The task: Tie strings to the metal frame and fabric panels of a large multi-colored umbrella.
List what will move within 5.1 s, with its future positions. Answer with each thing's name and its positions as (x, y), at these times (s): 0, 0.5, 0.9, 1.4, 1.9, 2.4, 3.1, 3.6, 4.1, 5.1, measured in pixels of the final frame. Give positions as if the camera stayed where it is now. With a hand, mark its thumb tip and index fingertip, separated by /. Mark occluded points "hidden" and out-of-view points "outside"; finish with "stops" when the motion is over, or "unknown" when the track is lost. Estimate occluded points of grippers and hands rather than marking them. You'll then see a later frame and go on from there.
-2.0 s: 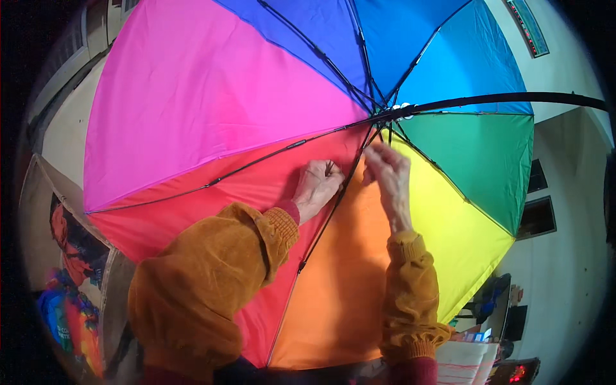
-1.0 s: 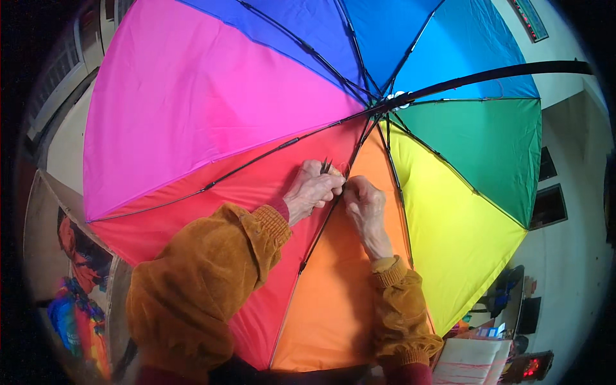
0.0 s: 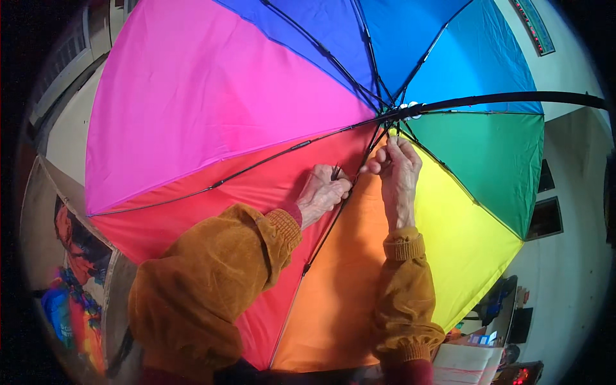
large rainbow umbrella: (391, 116) (390, 110) (396, 111) (392, 112) (388, 115) (391, 112) (391, 105) (388, 108) (385, 108) (378, 107)
small metal thread snips: (335, 175) (333, 182) (331, 181) (329, 180) (326, 180) (213, 174) (299, 252) (273, 236) (265, 259) (268, 250)
needle with red thread: (388, 138) (374, 112) (353, 111) (354, 117) (368, 153) (318, 219) (379, 233) (381, 229) (386, 227) (297, 254)
left hand: (350, 186)/(342, 190) (345, 184)/(343, 190) (339, 182)/(332, 187) (342, 181)/(337, 184) (335, 178)/(326, 181) (218, 177)/(211, 169) (310, 259)/(302, 265) (278, 239)/(272, 245) (284, 251)/(283, 256) (287, 241)/(286, 245)
right hand: (391, 140)/(386, 145) (384, 112)/(375, 115) (360, 110)/(353, 116) (360, 117)/(349, 120) (373, 156)/(363, 164) (320, 224)/(315, 227) (380, 236)/(381, 236) (382, 234)/(382, 235) (390, 228)/(391, 228) (304, 263)/(308, 261)

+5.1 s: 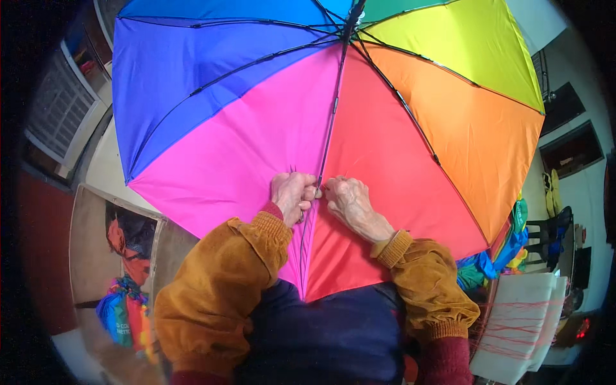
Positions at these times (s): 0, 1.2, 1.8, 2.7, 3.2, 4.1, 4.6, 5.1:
small metal thread snips: (295, 191) (292, 194) (297, 187) (298, 182) (303, 180) (287, 207) (284, 198) (282, 196)
needle with red thread: (323, 188) (322, 186) (326, 186) (327, 181) (330, 175) hidden hidden hidden
left hand: (312, 178)/(311, 181) (307, 179)/(309, 185) (317, 190)/(315, 193) (320, 179)/(317, 182) (321, 173)/(318, 179) (298, 171)/(300, 178) (300, 165)/(300, 169) (291, 162)/(290, 168)
right hand: (333, 196)/(335, 192) (333, 201)/(329, 191) (336, 196)/(338, 194) (336, 189)/(335, 185) (333, 176)/(328, 173) (303, 177)/(307, 173) (301, 169)/(305, 167) (299, 146)/(305, 134)

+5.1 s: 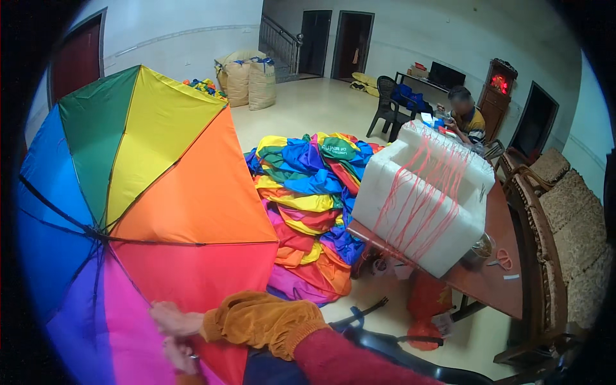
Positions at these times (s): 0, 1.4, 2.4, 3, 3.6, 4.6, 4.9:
large rainbow umbrella: (104, 237) (97, 252) (97, 253) (97, 249) (96, 251) (94, 258) (94, 256)
small metal thread snips: (191, 355) (177, 346) (176, 347) stops
needle with red thread: hidden (174, 331) (174, 332) (182, 332) (180, 332) (167, 329) (169, 306)
right hand: (160, 324)/(153, 314) (170, 326)/(176, 328) (170, 327)/(176, 328) (181, 328)/(182, 329) (180, 327)/(180, 325) (164, 311)/(165, 314) (169, 300)/(171, 303)

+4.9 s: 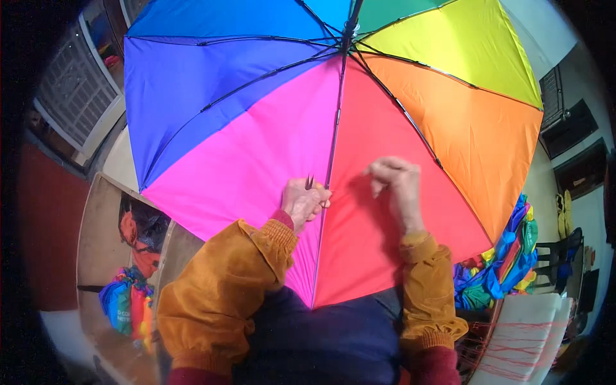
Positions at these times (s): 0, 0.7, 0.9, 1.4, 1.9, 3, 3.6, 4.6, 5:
small metal thread snips: (309, 188) (300, 204) (304, 206) (306, 206) (308, 205) (312, 209) (315, 218) (300, 202) (305, 194)
needle with red thread: (367, 172) (330, 193) (328, 186) (326, 172) (327, 173) (336, 191) (356, 173) (330, 192) (329, 185)
left hand: (327, 193)/(324, 195) (315, 185)/(316, 190) (319, 183)/(322, 189) (320, 181)/(318, 187) (313, 180)/(311, 184) (325, 189)/(323, 190) (326, 187)/(326, 190) (315, 185)/(315, 189) (318, 180)/(317, 183)
right hand: (376, 169)/(374, 174) (340, 205)/(341, 200) (336, 194)/(334, 191) (333, 170)/(338, 180) (332, 169)/(342, 187) (348, 182)/(346, 180) (359, 173)/(359, 175) (342, 205)/(344, 202) (338, 193)/(336, 189)

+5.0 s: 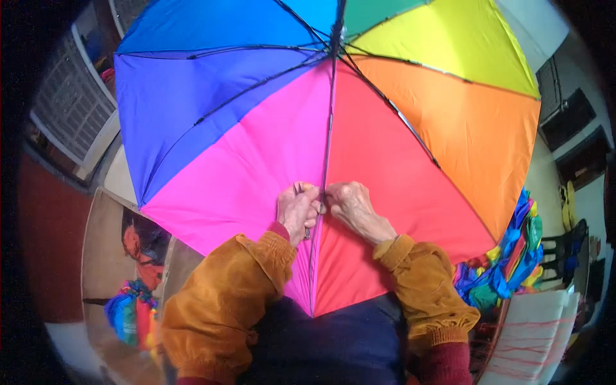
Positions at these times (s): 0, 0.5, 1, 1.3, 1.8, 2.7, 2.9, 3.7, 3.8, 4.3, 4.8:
small metal thread snips: (301, 204) (311, 198) (315, 194) (310, 189) (301, 181) (310, 189) (307, 188) (304, 200) (305, 201) (302, 181) (299, 197)
needle with red thread: (325, 193) (324, 190) (339, 148) (352, 130) (327, 188) (324, 185) (332, 180) (329, 186) stops
left hand: (314, 189)/(313, 193) (320, 188)/(318, 195) (329, 196)/(323, 193) (329, 194)/(327, 190) (319, 181)/(317, 184) (326, 191)/(322, 192) (324, 189)/(321, 189) (319, 185)/(318, 185) stops
right hand: (335, 202)/(333, 197) (329, 197)/(330, 194) (336, 150)/(337, 160) (352, 132)/(353, 142) (337, 198)/(337, 195) (330, 188)/(327, 190) (337, 176)/(333, 182) (334, 166)/(335, 177) stops

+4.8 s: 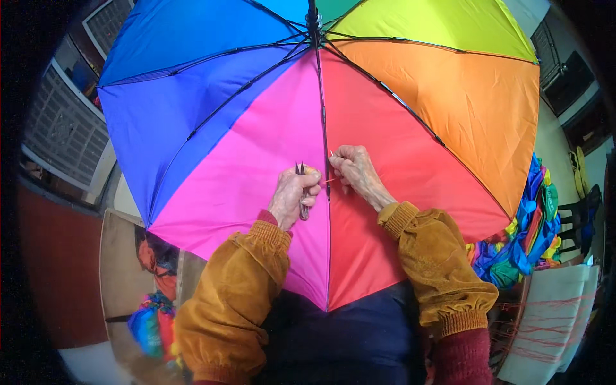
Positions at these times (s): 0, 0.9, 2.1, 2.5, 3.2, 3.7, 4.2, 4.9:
small metal thread snips: (302, 190) (317, 177) (324, 175) (320, 174) (309, 170) (316, 174) (313, 174) (317, 180)
needle with red thread: (331, 177) (337, 173) (348, 161) (342, 160) (331, 173) (330, 174) (338, 170) (340, 174)
left hand: (318, 176)/(317, 177) (320, 181)/(313, 181) (337, 177)/(331, 175) (333, 176)/(329, 179) (325, 173)/(323, 178) (332, 179)/(329, 183) (327, 178)/(327, 179) (320, 183)/(318, 184)
right hand: (332, 156)/(337, 168) (342, 154)/(343, 161) (351, 123)/(348, 130) (348, 135)/(346, 142) (343, 183)/(340, 183) (339, 178)/(333, 176) (343, 156)/(342, 162) (346, 144)/(346, 150)

